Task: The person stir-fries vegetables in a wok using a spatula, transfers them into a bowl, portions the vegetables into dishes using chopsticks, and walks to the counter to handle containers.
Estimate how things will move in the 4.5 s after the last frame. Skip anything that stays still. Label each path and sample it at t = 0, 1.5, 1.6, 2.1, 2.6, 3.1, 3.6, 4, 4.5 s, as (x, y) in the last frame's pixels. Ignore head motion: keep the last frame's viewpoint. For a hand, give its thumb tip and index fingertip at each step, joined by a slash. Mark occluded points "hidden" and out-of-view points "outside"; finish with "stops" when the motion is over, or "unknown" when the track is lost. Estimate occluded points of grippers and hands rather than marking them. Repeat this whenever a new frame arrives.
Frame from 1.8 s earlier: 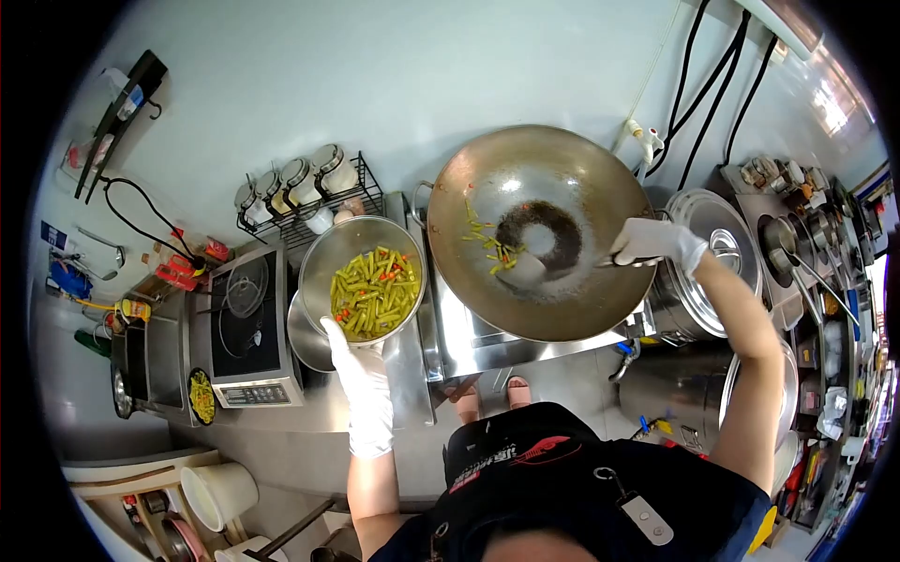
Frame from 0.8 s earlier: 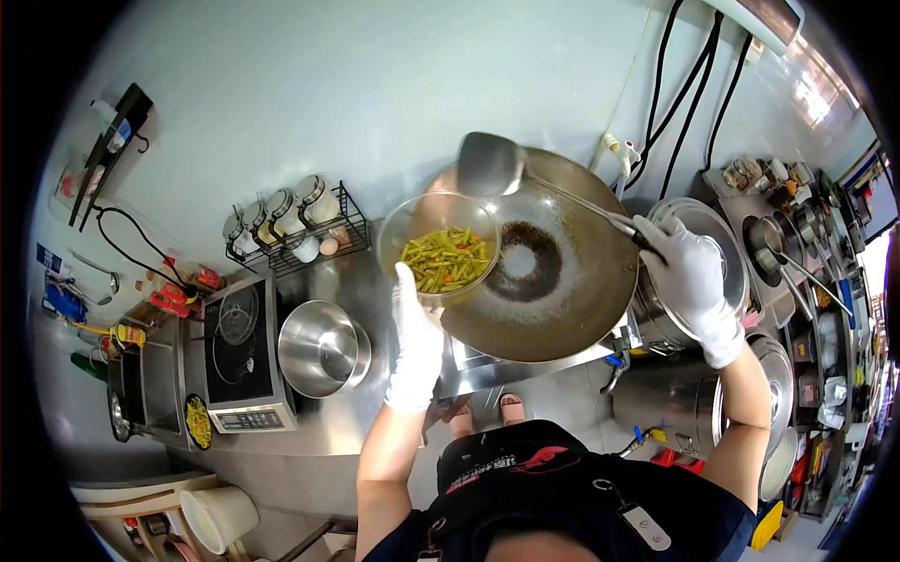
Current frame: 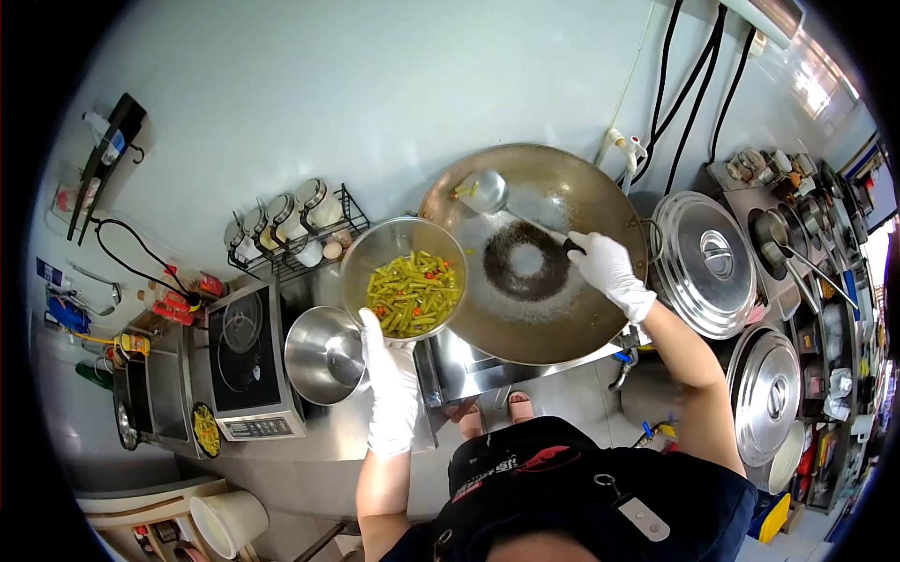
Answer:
clear plastic bowl: (404, 278) (355, 324) (357, 332) (399, 347) (420, 367) (427, 359) (420, 413) (396, 533) outside
metal wok spatula: (523, 221) (571, 243) (577, 255) (510, 234) (490, 249) (457, 338) (557, 282) (559, 285) hidden
left hand: (362, 313)/(379, 300) (315, 366)/(345, 341) (316, 369)/(343, 346) (371, 373)/(366, 363) (388, 393)/(387, 385) (395, 385)/(396, 378) (376, 450)/(398, 428) outside/(392, 556) outside
right hand: (576, 253)/(576, 235) (630, 232)/(617, 224) (630, 236)/(618, 231) (575, 208)/(564, 204) (557, 214)/(543, 208) (577, 330)/(553, 314) (605, 297)/(603, 278) (593, 288)/(593, 276) (359, 500)/(349, 493)

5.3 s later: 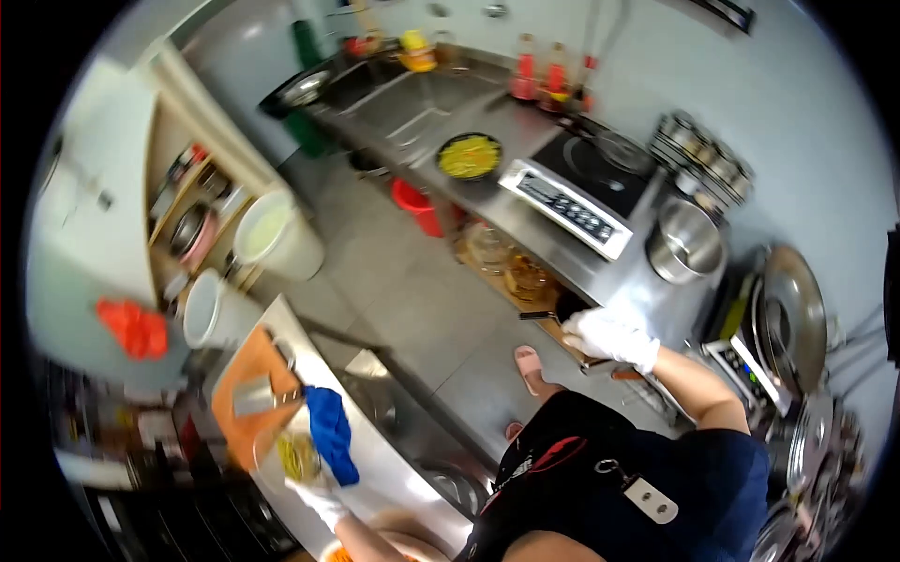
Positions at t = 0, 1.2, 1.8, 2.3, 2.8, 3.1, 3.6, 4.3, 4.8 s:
black bowl of green beans: (468, 156) (459, 162) (286, 275) (240, 383) (229, 399) (220, 399) (226, 410) (239, 403) (232, 395)
left hand: (307, 457)/(296, 448) (458, 183)/(454, 182) (288, 302)/(286, 299) (248, 400)/(248, 401) (247, 401)/(249, 405) (242, 389)/(242, 401) (246, 412)/(247, 415) (257, 404)/(258, 406) (246, 396)/(247, 400)
right hand: (571, 335)/(575, 330) (478, 129)/(479, 142) (299, 229)/(299, 243) (276, 372)/(272, 373) (278, 352)/(274, 360) (284, 391)/(278, 398) (282, 346)/(284, 347) (291, 323)/(292, 326) (282, 324)/(280, 328)

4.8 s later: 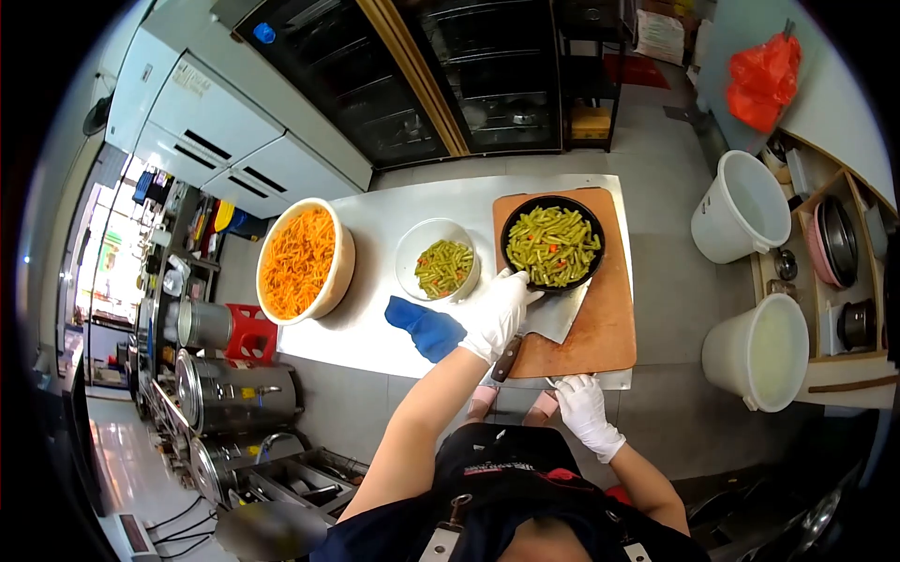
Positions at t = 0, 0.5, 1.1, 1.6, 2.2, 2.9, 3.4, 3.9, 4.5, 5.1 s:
pair of long dark chopsticks: hidden hidden hidden hidden outside outside outside outside (210, 436) (607, 323)
blue cloth: (427, 327) (433, 331) (420, 322) (406, 339) (406, 327) stops
left hand: (525, 275)/(525, 268) (453, 344)/(446, 325) (403, 337)/(411, 330) (348, 460)/(338, 457) outside outside unknown
right hand: (558, 394)/(559, 387) (479, 378)/(478, 367) (417, 353)/(419, 332) (370, 374)/(362, 358) (374, 497)/(365, 491) (393, 548)/(383, 544) unknown

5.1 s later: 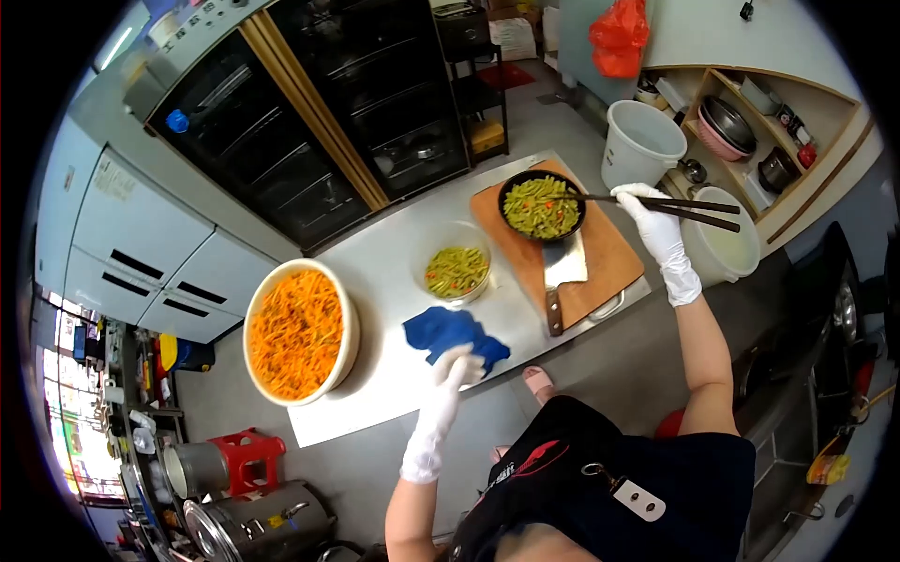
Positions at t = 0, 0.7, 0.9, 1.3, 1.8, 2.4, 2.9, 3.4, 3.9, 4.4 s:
black bowl of green beans: (541, 207) (538, 201) (538, 200) (506, 195) (396, 254) (390, 245) (394, 244) (391, 243) (394, 239) (396, 236)
pair of long dark chopsticks: (640, 204) (606, 176) (606, 179) (603, 165) (469, 190) (506, 193) (488, 176) (525, 186) (481, 200) (531, 192)
left hand: (462, 357)/(470, 348) (525, 236)/(523, 230) (526, 231)/(525, 226) (483, 232)/(486, 230) (371, 296)/(375, 288) (366, 285)/(370, 277) stops
right hand: (621, 197)/(618, 196) (583, 173)/(580, 172) (585, 176)/(581, 173) (592, 157)/(585, 156) (446, 190)/(439, 193) (490, 190)/(481, 194) (464, 172)/(459, 178) (507, 183)/(501, 189) (448, 208)/(441, 210) (508, 196)/(503, 197)

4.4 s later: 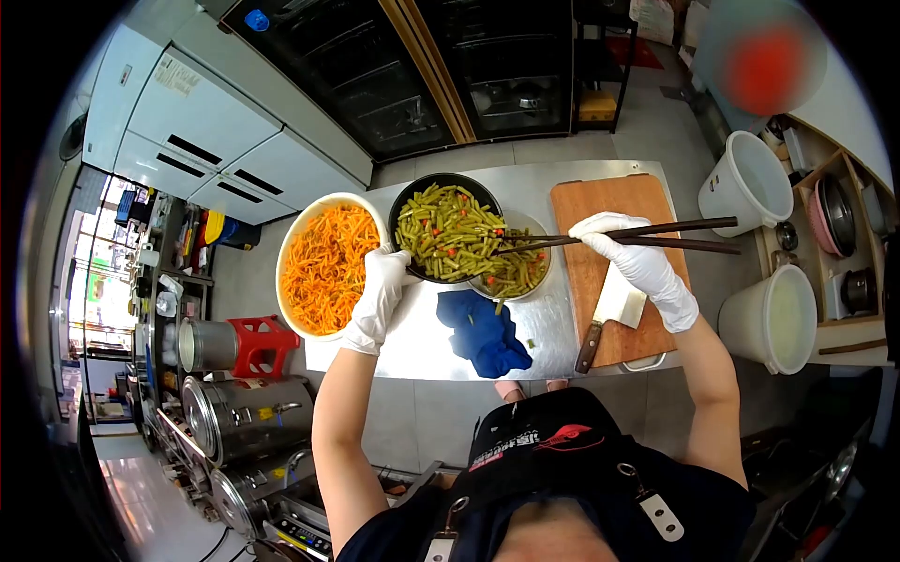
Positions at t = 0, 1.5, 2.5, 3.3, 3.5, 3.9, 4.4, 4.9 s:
black bowl of green beans: (447, 229) (609, 222) (601, 224) stops
pair of long dark chopsticks: (616, 237) (699, 243) (689, 199) (710, 210) (712, 218) (629, 269) (531, 291) (620, 263)
left hand: (408, 254)/(417, 246) (584, 250)/(586, 248) (579, 261)/(579, 247) (552, 298)/(550, 299) (543, 345)/(530, 338) (539, 332)/(538, 331) (517, 363)/(518, 359) (484, 298)/(480, 290)
right hand: (587, 239)/(581, 236) (671, 235)/(667, 230) (673, 186)/(668, 192) (688, 197)/(682, 200) (710, 201)/(699, 203) (594, 272)/(586, 268) (500, 300)/(501, 301) (578, 263)/(576, 257)

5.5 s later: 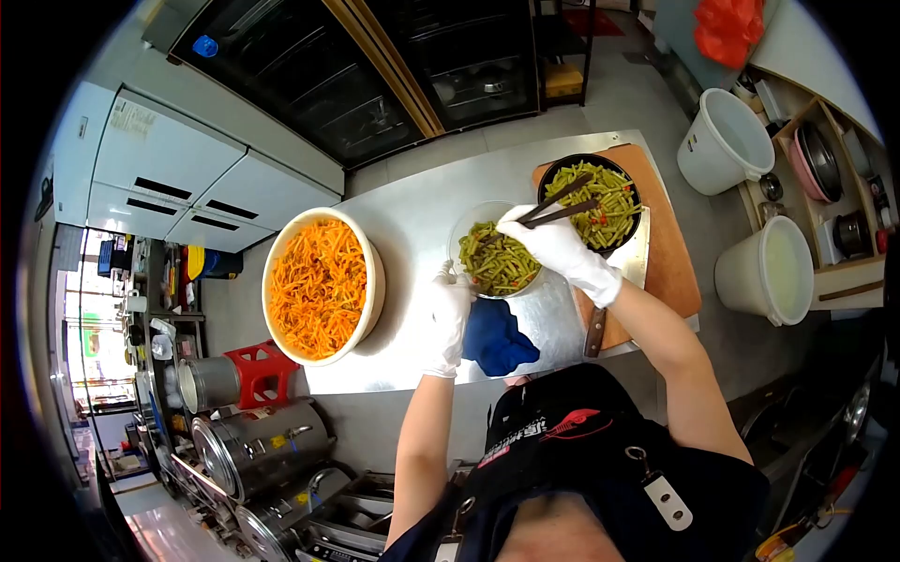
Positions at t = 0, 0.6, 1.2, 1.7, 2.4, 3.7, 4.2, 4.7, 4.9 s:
clear plastic bowl: (496, 250) (499, 249) (515, 269) (529, 285) (529, 285) hidden hidden hidden hidden
pair of long dark chopsticks: (536, 216) (556, 217) (643, 276) (614, 285) (374, 470) hidden hidden hidden hidden
left hand: (462, 274)/(451, 262) (464, 277)/(451, 259) (504, 307)/(490, 291) (509, 337)/(482, 319) (404, 473)/(417, 458) outside outside outside outside
right hand: (505, 227)/(504, 230) (519, 230)/(521, 230) (638, 262)/(626, 255) (623, 274)/(608, 279) (378, 470)/(367, 468) outside unknown

